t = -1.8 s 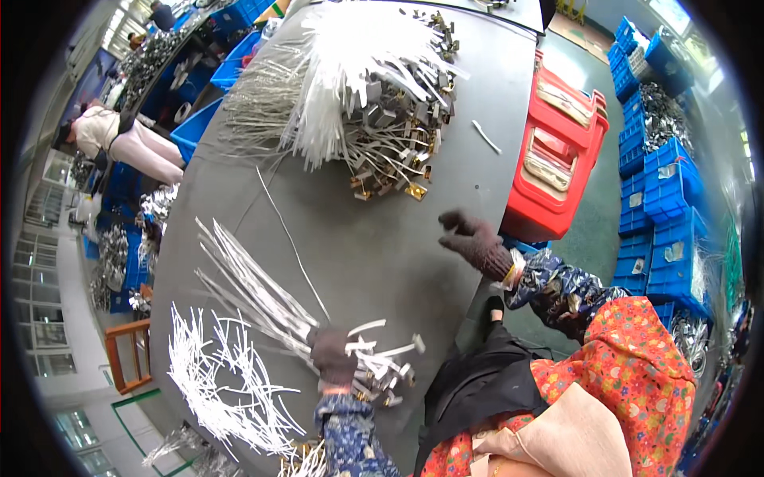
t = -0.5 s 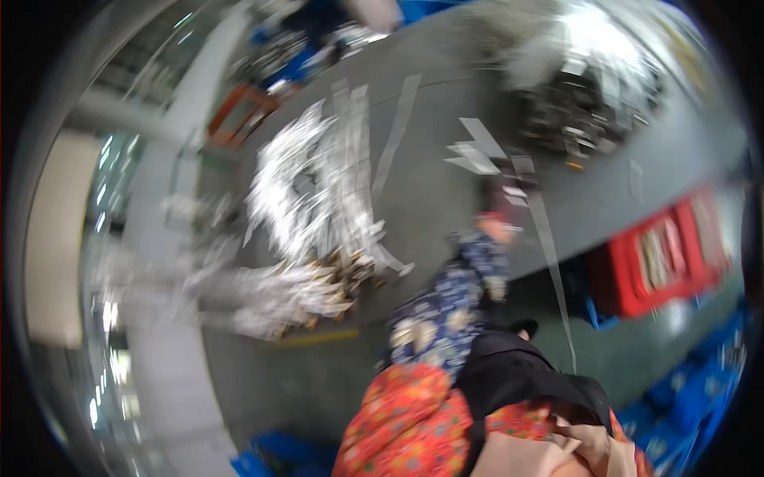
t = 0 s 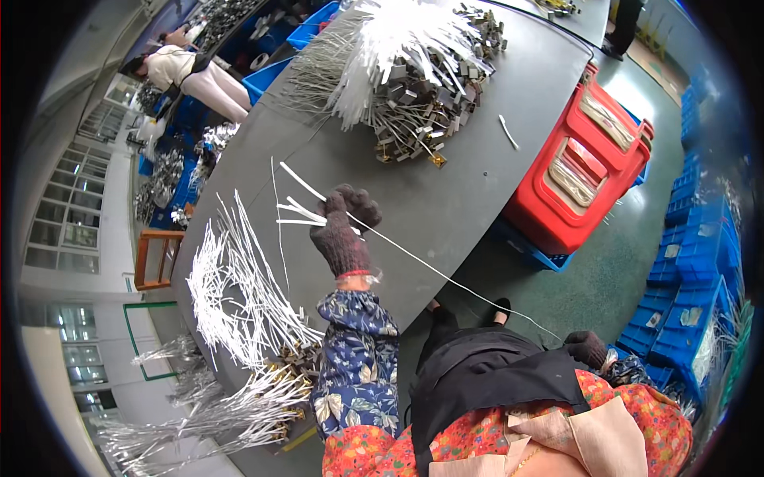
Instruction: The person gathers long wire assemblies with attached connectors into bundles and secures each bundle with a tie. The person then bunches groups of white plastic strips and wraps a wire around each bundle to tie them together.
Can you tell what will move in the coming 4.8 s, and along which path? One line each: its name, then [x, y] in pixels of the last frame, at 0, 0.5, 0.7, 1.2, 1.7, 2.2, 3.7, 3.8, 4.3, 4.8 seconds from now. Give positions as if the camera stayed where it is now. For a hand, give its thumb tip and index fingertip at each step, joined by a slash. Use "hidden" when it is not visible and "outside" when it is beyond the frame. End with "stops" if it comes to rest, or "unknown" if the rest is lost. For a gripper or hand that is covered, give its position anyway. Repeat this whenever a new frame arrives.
few short white plastic strips: [307, 209] [385, 245] [358, 235] [346, 223] [429, 219] [315, 193] [351, 229] [373, 229] [342, 228] [415, 200]
long wire with connector: [442, 274] [421, 242] [377, 230] [328, 203] stops
long wire with connector: hidden hidden hidden [404, 129] [448, 191] [464, 258] [441, 239] [396, 217] [336, 203] [336, 203]
left hand: [334, 193]/[347, 190] [426, 238]/[434, 243] [394, 233]/[403, 236] [369, 220]/[380, 228] [441, 209]/[458, 218] [330, 172]/[347, 166] [373, 209]/[393, 208] [407, 220]/[420, 228] [362, 225]/[371, 229] [430, 193]/[440, 194]
right hand: [566, 351]/[565, 350] [532, 325]/[532, 329] [484, 289]/[486, 280] [427, 179]/[432, 163] [504, 310]/[503, 308] [560, 354]/[561, 356] [541, 330]/[543, 327] [504, 297]/[504, 290] [440, 155]/[452, 139] [554, 375]/[557, 376]

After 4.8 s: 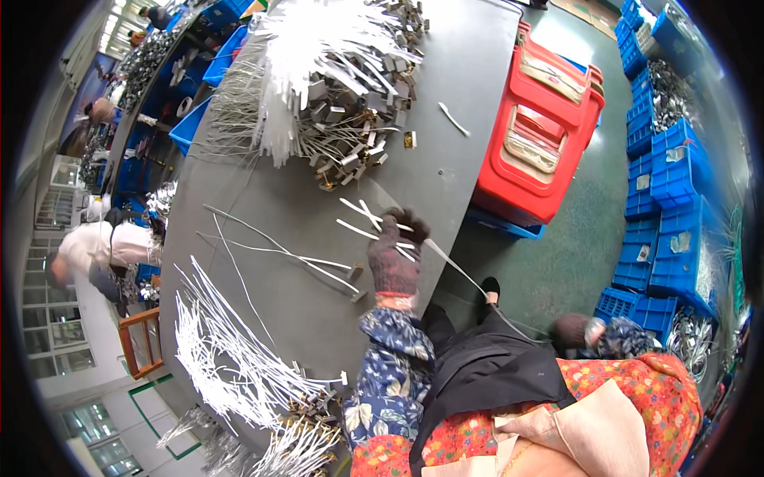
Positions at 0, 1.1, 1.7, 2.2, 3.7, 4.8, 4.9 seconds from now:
few short white plastic strips: [371, 228] [341, 260] [302, 269] [398, 262] [431, 230] [384, 255] [373, 262]
long wire with connector: [460, 271] [480, 242] [448, 289] [451, 273] [292, 246] stops
long wire with connector: hidden hidden hidden hidden [427, 241] [438, 286] [433, 289]
left hand: [385, 217]/[397, 214] [352, 244]/[363, 239] [300, 256]/[310, 244] [430, 256]/[439, 261] [450, 234]/[459, 237] [391, 263]/[404, 262] [385, 270]/[399, 268]
right hand: [562, 344]/[566, 343] [588, 342]/[588, 340] [583, 342]/[585, 341] [571, 335]/[573, 334] [556, 328]/[556, 321] [563, 320]/[567, 325] [562, 322]/[567, 328]

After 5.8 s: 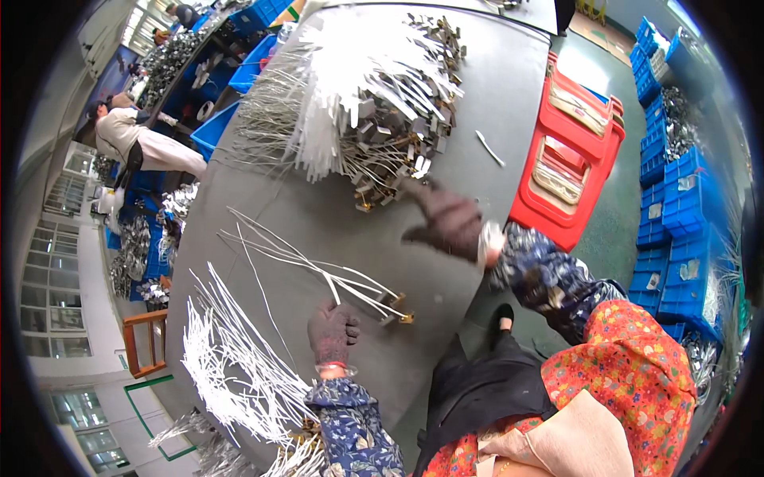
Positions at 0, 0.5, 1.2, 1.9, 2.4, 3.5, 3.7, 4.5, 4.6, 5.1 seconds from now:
few short white plastic strips: [334, 293] [432, 251] [298, 251] [311, 262] [330, 301] [307, 308] hidden hidden hidden hidden
long wire with connector: hidden [438, 226] [458, 307] [452, 305] [469, 291] [445, 328] [461, 302] [323, 252] stops
left hand: [353, 305]/[353, 307] [435, 257]/[446, 254] [317, 244]/[324, 240] [336, 256]/[341, 254] [338, 298]/[340, 293] [321, 300]/[328, 293] [465, 317]/[472, 317] [277, 378]/[262, 383] [292, 402]/[263, 410] [278, 408]/[251, 419]
right hand: [406, 231]/[410, 193] [496, 296]/[495, 301] [580, 359]/[584, 361] [583, 364]/[586, 363] [583, 359]/[585, 358] [584, 357]/[587, 354] [584, 353]/[585, 350] [462, 282]/[452, 259] [466, 269]/[459, 249] [478, 244]/[474, 234]

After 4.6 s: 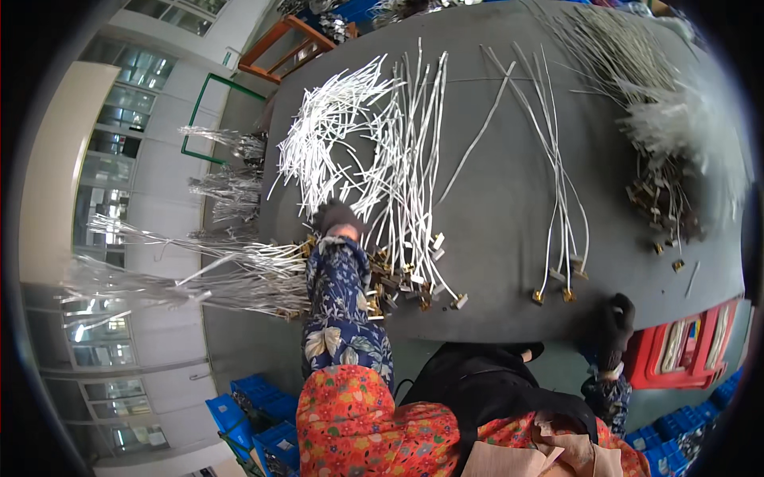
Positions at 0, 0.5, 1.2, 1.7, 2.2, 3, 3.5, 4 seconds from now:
handful of short white plastic strips: hidden hidden [337, 181] [389, 159] [343, 157] [476, 218] [503, 266] [478, 194]
left hand: [371, 222]/[337, 199] [343, 210]/[308, 192] [342, 176]/[320, 192] [371, 132]/[384, 127] [320, 135]/[332, 132] [487, 227]/[501, 230] [510, 291]/[517, 286] [477, 191]/[465, 187]
right hand: [606, 311]/[618, 295] [617, 305]/[623, 297] [610, 304]/[615, 295] [568, 251]/[568, 252] [443, 160]/[434, 171] [495, 142]/[480, 141] [584, 253]/[568, 247] [673, 280]/[671, 280]

